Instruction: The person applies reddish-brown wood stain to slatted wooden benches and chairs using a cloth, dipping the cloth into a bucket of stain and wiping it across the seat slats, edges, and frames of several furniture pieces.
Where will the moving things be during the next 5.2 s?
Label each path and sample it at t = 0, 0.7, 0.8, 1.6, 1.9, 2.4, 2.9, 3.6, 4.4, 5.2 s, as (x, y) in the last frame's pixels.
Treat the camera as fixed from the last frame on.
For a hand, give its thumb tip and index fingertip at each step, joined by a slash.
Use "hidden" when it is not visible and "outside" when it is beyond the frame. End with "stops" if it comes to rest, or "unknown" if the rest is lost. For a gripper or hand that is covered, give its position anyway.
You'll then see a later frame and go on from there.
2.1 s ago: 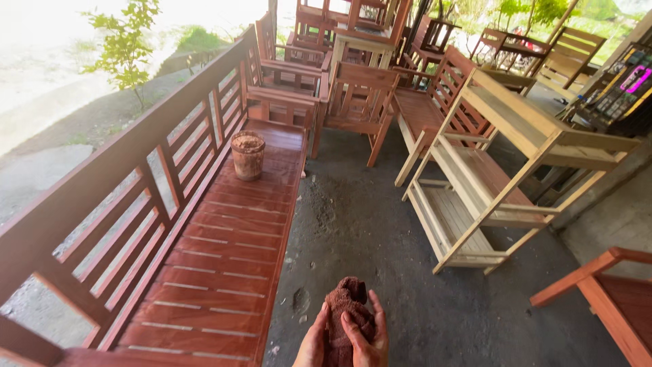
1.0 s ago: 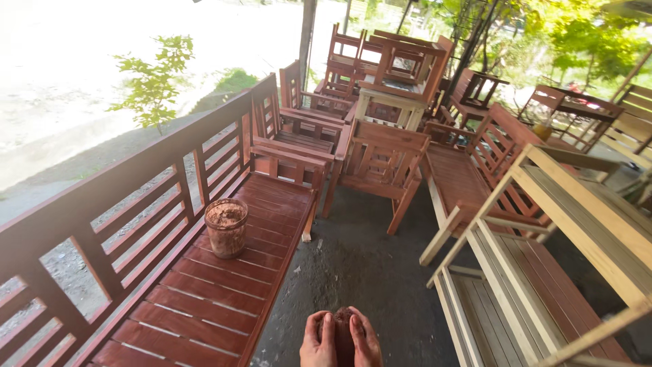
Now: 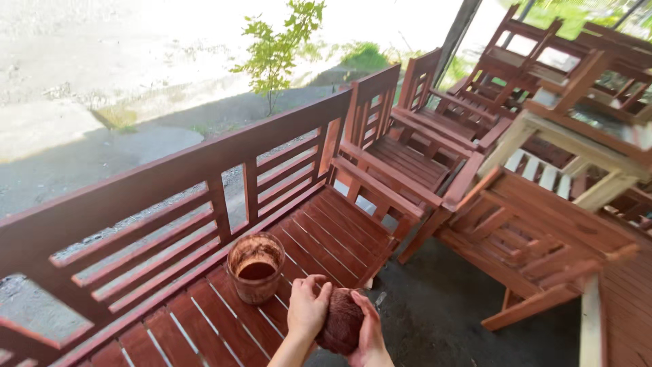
reddish-brown stained cloth: (341, 321) (310, 302) (315, 300) (419, 291) (426, 314) (408, 332) (423, 263) (372, 189) (320, 161) (404, 226)
small plastic stain bucket: (256, 268) (259, 281) (267, 282) (397, 315) (394, 324) (374, 335) (369, 335) stops
left hand: (330, 284)/(323, 279) (250, 292)/(232, 293) (254, 293)/(240, 294) (388, 321)/(379, 319) (385, 327)/(377, 325) (371, 344)/(364, 342) (387, 289)/(381, 283) (363, 241)/(358, 236) (344, 211)/(339, 209) (371, 228)/(367, 224)
right hand: (357, 292)/(341, 288) (323, 272)/(314, 279) (328, 273)/(317, 281) (432, 276)/(422, 278) (440, 301)/(424, 305) (421, 320)/(408, 324) (432, 256)/(428, 249) (370, 201)/(366, 187) (321, 172)/(317, 160) (411, 241)/(401, 226)

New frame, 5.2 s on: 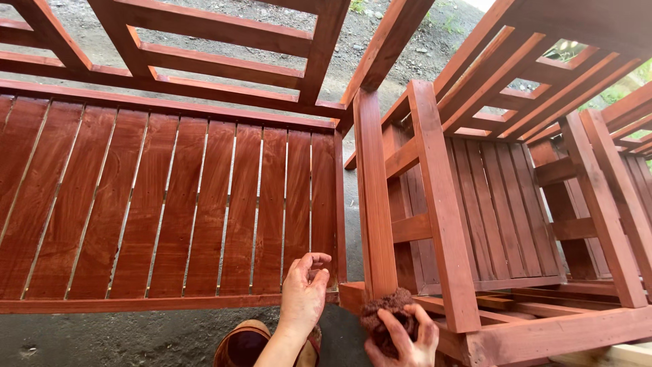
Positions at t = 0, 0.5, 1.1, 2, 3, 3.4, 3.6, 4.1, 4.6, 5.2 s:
reddish-brown stained cloth: (388, 318) (346, 286) (365, 292) (360, 289) (360, 261) (353, 165) (349, 120) (344, 107) (366, 195) (444, 274)
left hand: (325, 272)/(328, 260) (312, 289)/(312, 274) (396, 298)/(348, 267) (378, 304)/(364, 277) (379, 267)/(361, 247) (366, 168)/(353, 161) (361, 121)/(343, 110) (350, 119)/(345, 110) (384, 209)/(369, 183) (435, 274)/(440, 239)
right hand: (373, 348)/(383, 315) (348, 320)/(344, 279) (438, 280)/(442, 268) (407, 245)/(408, 237) (426, 282)/(429, 273) (424, 217)/(425, 208) (421, 206)/(421, 199) (406, 213)/(404, 206) (415, 229)/(415, 219) (458, 276)/(445, 260)

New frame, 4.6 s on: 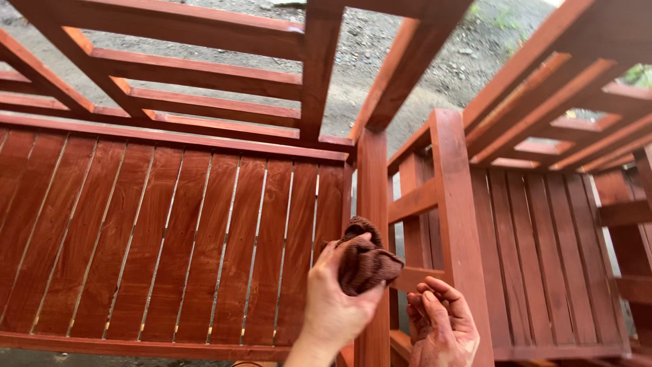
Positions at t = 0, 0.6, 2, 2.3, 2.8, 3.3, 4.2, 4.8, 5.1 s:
reddish-brown stained cloth: (365, 261) outside outside outside outside (395, 361) (391, 158) (386, 240) (402, 230)
left hand: (385, 281)/(371, 244) outside/(456, 328) (433, 318)/(432, 317) (463, 350)/(460, 356) (425, 348)/(416, 294) (331, 279)/(320, 242) (332, 232)/(320, 198) (312, 226)/(306, 202) (319, 223)/(314, 202)
right hand: (431, 295)/(433, 279) outside/(467, 340) outside/(449, 335) outside/(471, 363) outside (383, 356)/(397, 337) (394, 138)/(412, 144) (380, 243)/(380, 233) (408, 219)/(405, 213)

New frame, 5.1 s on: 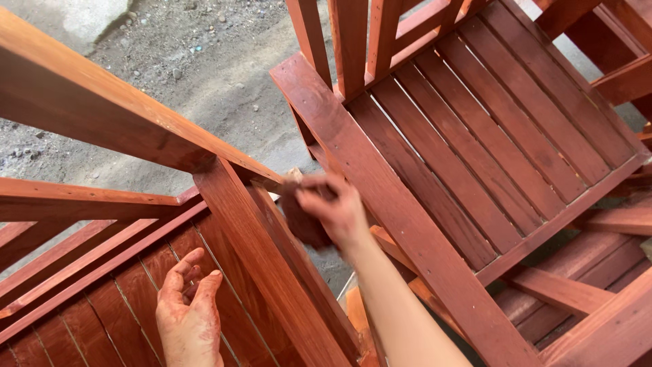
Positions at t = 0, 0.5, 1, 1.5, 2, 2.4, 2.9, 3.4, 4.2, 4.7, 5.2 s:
reddish-brown stained cloth: (308, 211) (293, 230) outside outside (250, 249) (179, 132) (270, 262) outside outside outside (331, 321)
left hand: (218, 271)/(200, 252) (210, 315)/(197, 282) outside/(277, 365) outside outside/(254, 351) (250, 337)/(232, 308) outside/(249, 351) outside outside outside outside
right hand: (303, 198)/(303, 188) (286, 233)/(285, 215) outside/(407, 345) outside (253, 260)/(238, 245) (177, 141)/(162, 130) (273, 274)/(261, 261) outside outside outside (338, 329)/(338, 315)

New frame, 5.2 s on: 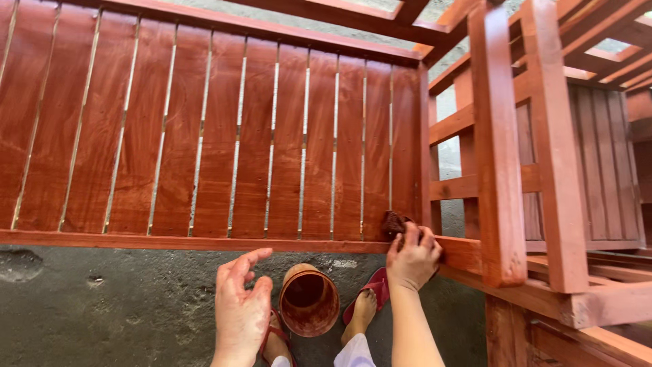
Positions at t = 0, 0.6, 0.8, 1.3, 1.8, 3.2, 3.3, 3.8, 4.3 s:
reddish-brown stained cloth: (398, 227) (231, 249) (254, 258) (293, 223) (357, 216) (359, 73) (362, 77) (352, 173) (342, 233)
left hand: (265, 284)/(265, 255) (227, 268)/(220, 238) (233, 239)/(235, 217) (269, 196)/(275, 205) (326, 171)/(328, 184) (291, 198)/(284, 178) (285, 191)/(281, 171) (297, 174)/(293, 156) (294, 219)/(291, 200)
right hand: (401, 235)/(409, 225) (225, 251)/(231, 235) (238, 244)/(260, 214) (295, 215)/(304, 200) (379, 178)/(349, 159) (340, 81)/(364, 74) (343, 90)/(363, 68) (334, 192)/(354, 166) (330, 249)/(352, 245)

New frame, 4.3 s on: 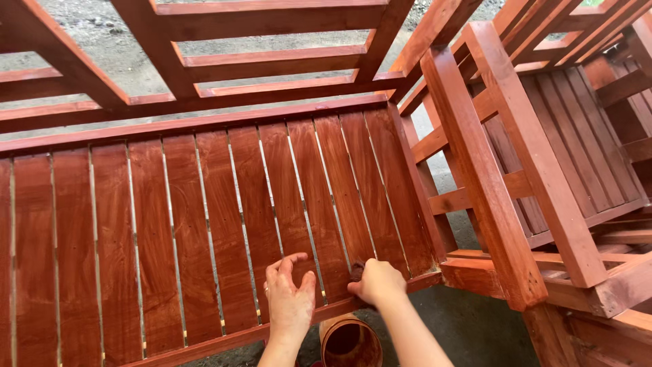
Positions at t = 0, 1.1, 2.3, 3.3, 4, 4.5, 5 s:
reddish-brown stained cloth: (359, 272) (332, 140) (388, 290) (400, 191) (363, 188) (298, 136) (346, 280)
left hand: (311, 277)/(303, 259) (264, 226)/(260, 209) (313, 224)/(312, 210) (310, 228)/(308, 216) (304, 227)/(302, 216) (282, 237)/(278, 224) (261, 257)/(259, 244)
right hand: (352, 292)/(371, 281) (321, 152)/(339, 135) (413, 306)/(392, 288) (406, 209)/(399, 193) (380, 218)/(365, 189) (315, 151)/(298, 140) (363, 305)/(343, 290)

